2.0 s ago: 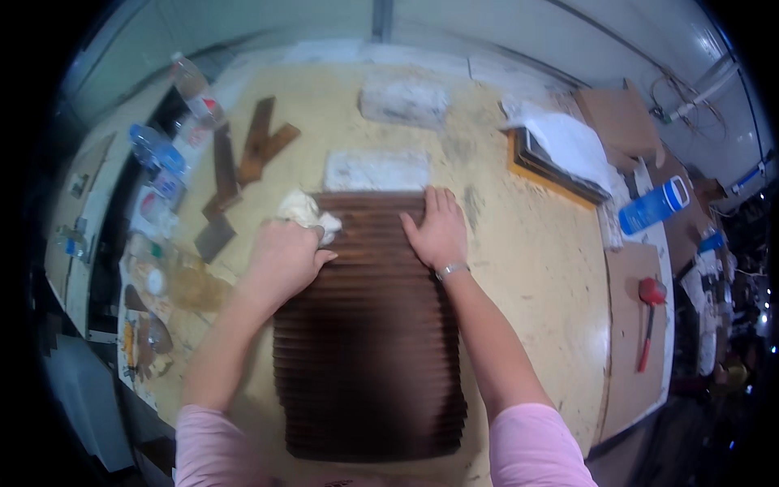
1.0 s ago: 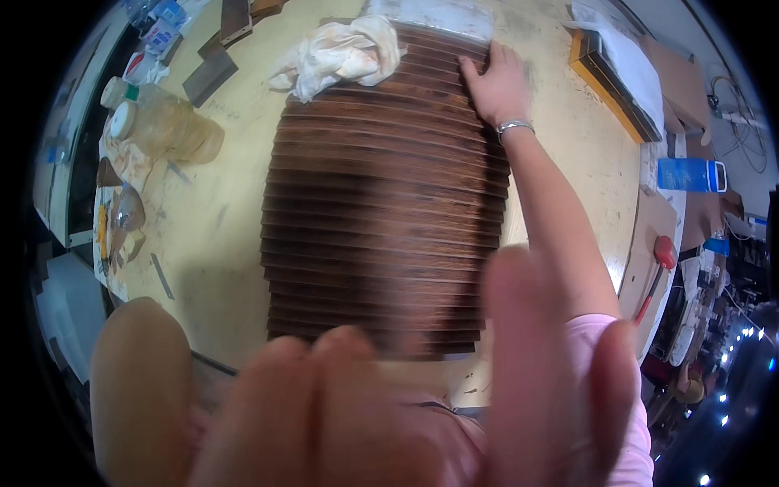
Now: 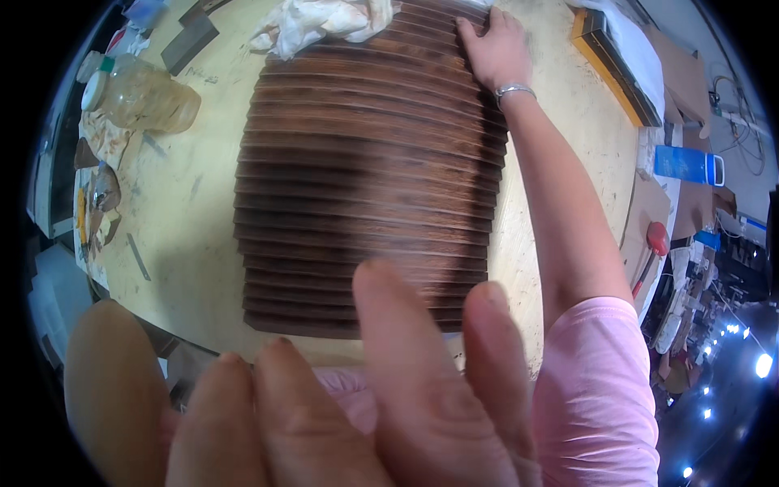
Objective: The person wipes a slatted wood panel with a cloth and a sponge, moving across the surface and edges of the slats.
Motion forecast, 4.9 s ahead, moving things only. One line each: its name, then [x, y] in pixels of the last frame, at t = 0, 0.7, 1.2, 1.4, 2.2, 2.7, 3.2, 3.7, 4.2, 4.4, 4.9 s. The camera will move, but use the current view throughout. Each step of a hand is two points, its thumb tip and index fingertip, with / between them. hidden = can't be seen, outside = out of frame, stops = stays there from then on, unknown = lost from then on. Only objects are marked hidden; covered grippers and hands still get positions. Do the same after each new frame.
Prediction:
stained white wiping cloth: [326, 19] [326, 19] [326, 19] [326, 19] [326, 19] [326, 19] [344, 12] [370, 7] outside [348, 35] [448, 51]
left hand: [395, 413]/[394, 385] [404, 402]/[402, 380] [400, 393]/[399, 376] [401, 389]/[398, 374] [404, 366]/[400, 357] [406, 169]/[403, 171] [377, 33]/outside [387, 4]/[415, 0] outside [373, 17]/outside [462, 40]/[498, 38]
right hand: [461, 20]/[496, 9] [465, 19]/[499, 13] [465, 18]/[500, 10] [465, 18]/[500, 11] [466, 18]/[502, 10] [461, 23]/[491, 17] [461, 26]/[495, 14] [455, 34]/[494, 14] [453, 34]/[493, 17] [471, 36]/[520, 25] [462, 65]/[490, 42]

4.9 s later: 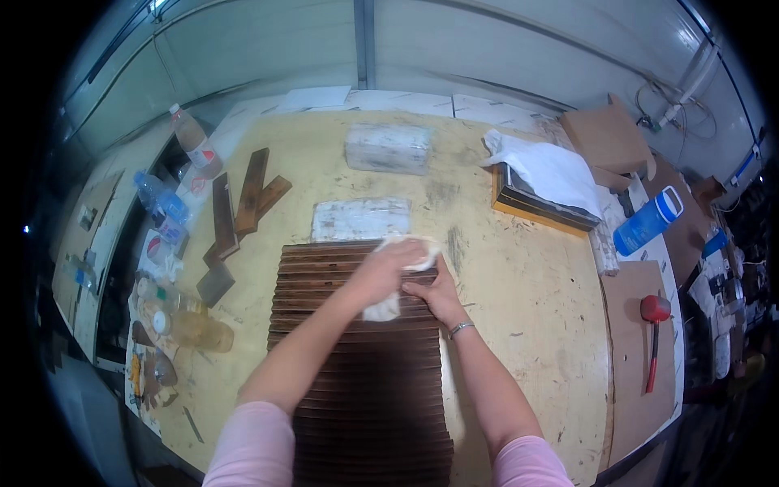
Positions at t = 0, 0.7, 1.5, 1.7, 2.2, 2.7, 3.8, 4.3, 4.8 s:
stained white wiping cloth: [399, 268] [270, 286] [351, 273] [351, 274] [349, 274] [350, 275] [384, 326] [335, 344] [250, 401]
left hand: [396, 267]/[422, 252] [259, 285]/[278, 269] [351, 273]/[368, 256] [352, 272]/[368, 256] [352, 276]/[370, 257] [354, 275]/[372, 256] [397, 337]/[414, 313] [335, 344]/[354, 325] [225, 410]/[219, 397]
right hand: [403, 286]/[424, 250] [400, 284]/[430, 245] [440, 265]/[440, 265] [442, 265]/[441, 267] [416, 263]/[418, 257] [407, 251]/[413, 230] [433, 301]/[442, 281] [433, 340]/[453, 312] [433, 361]/[454, 327]

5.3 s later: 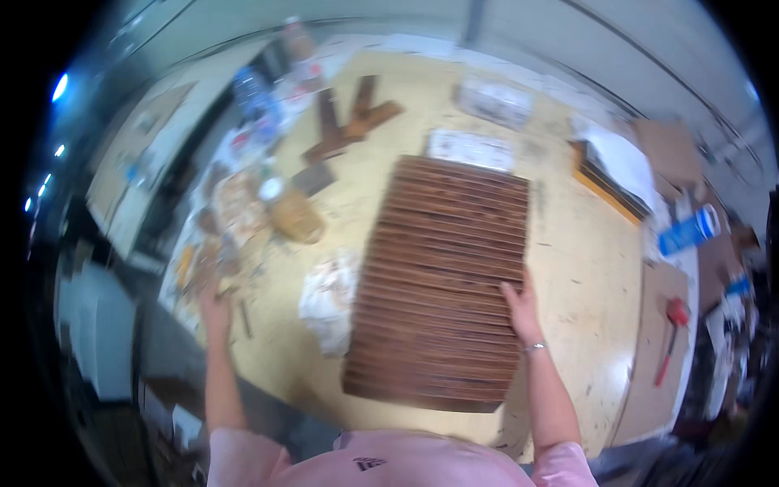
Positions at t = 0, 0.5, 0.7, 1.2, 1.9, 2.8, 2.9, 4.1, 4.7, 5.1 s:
small yellow sponge: [226, 284] [228, 296] [298, 262] [537, 243] [543, 225] [543, 230] [542, 229] [511, 254] [403, 230] [372, 233]
left hand: [228, 293]/[220, 276] [217, 305]/[216, 291] [264, 275]/[262, 255] [495, 235]/[511, 230] [500, 223]/[513, 209] [505, 235]/[514, 218] [505, 236]/[514, 218] [475, 258]/[481, 244] [368, 238]/[369, 222] [345, 237]/[344, 221]
right hand: [503, 285]/[522, 264] [489, 286]/[516, 264] [491, 281]/[518, 259] [483, 278]/[509, 253] unknown

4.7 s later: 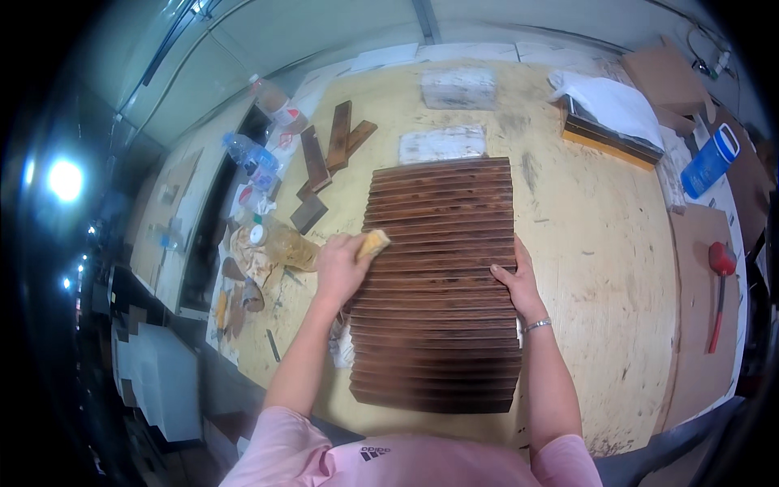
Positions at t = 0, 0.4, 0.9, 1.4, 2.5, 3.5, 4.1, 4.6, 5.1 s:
stained white wiping cloth: [341, 341] [341, 341] [341, 341] [341, 341] [341, 341] [333, 323] [470, 318] [531, 328] [423, 303]
small yellow sponge: [374, 243] [352, 252] [378, 248] [346, 264] [547, 257] [271, 310] stops
left hand: [360, 257]/[357, 242] [341, 260]/[338, 245] [369, 261]/[371, 244] [340, 276]/[340, 261] [538, 270]/[531, 258] [339, 322]/[332, 295] [469, 323]/[486, 304] [498, 318]/[515, 306] [390, 306]/[403, 297]
right hand: [492, 266]/[513, 233] [493, 267]/[513, 233] [495, 266]/[516, 233] [493, 265]/[514, 232] [488, 401]/[530, 342] [490, 404]/[527, 347] [479, 402]/[518, 348] [478, 348]/[515, 293] [476, 339]/[514, 289]

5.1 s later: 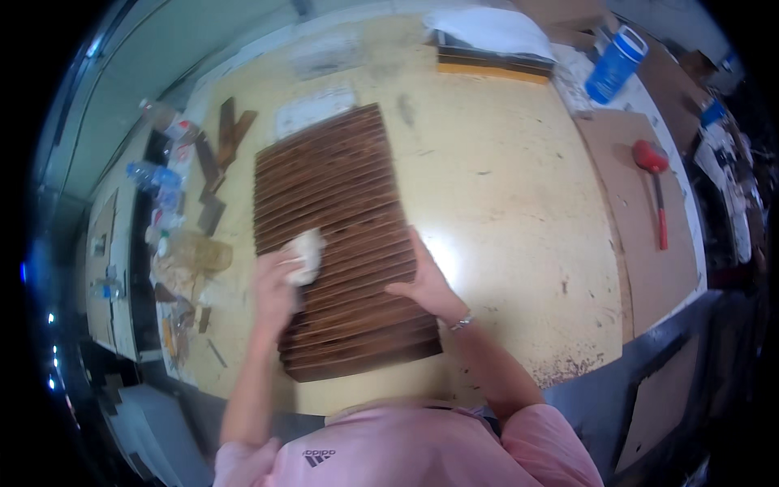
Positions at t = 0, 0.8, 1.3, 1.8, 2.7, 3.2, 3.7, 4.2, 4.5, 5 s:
stained white wiping cloth: [301, 259] [384, 202] [266, 219] [336, 167] [306, 123] [242, 156] [306, 120] [228, 165] [251, 166] [242, 182]
left hand: [296, 278]/[305, 265] [401, 220]/[414, 195] [269, 237]/[280, 220] [352, 196]/[372, 177] [319, 151]/[330, 129] [255, 163]/[260, 154] [341, 139]/[348, 124] [250, 168]/[256, 156] [274, 185]/[281, 171] [276, 203]/[281, 187]
right hand: [388, 287]/[415, 228] [392, 291]/[414, 230] [397, 282]/[416, 223] [377, 207]/[403, 166] [370, 127]/[371, 109] [371, 125]/[373, 108] [373, 126]/[376, 107] [374, 123]/[378, 107] [379, 121]/[382, 104] [381, 119]/[385, 102]

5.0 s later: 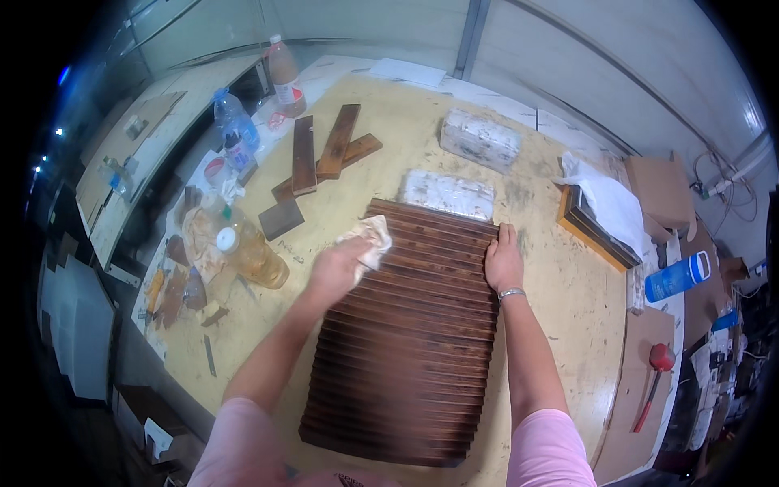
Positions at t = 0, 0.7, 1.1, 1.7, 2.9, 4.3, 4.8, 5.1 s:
stained white wiping cloth: [369, 243] [429, 300] [311, 285] [305, 320] [405, 316] [443, 313] [299, 306] [358, 328]
left hand: [364, 263]/[377, 250] [419, 319]/[429, 294] [316, 289]/[324, 278] [318, 339]/[329, 329] [428, 343]/[436, 334] [476, 339]/[475, 335] [313, 316]/[314, 306] [357, 361]/[371, 352]
right hand: [494, 241]/[504, 224] [470, 284]/[487, 252] [459, 296]/[479, 266] [446, 350]/[469, 312] [435, 352]/[460, 314] [449, 351]/[480, 320] [453, 349]/[486, 321] [454, 349]/[483, 320]

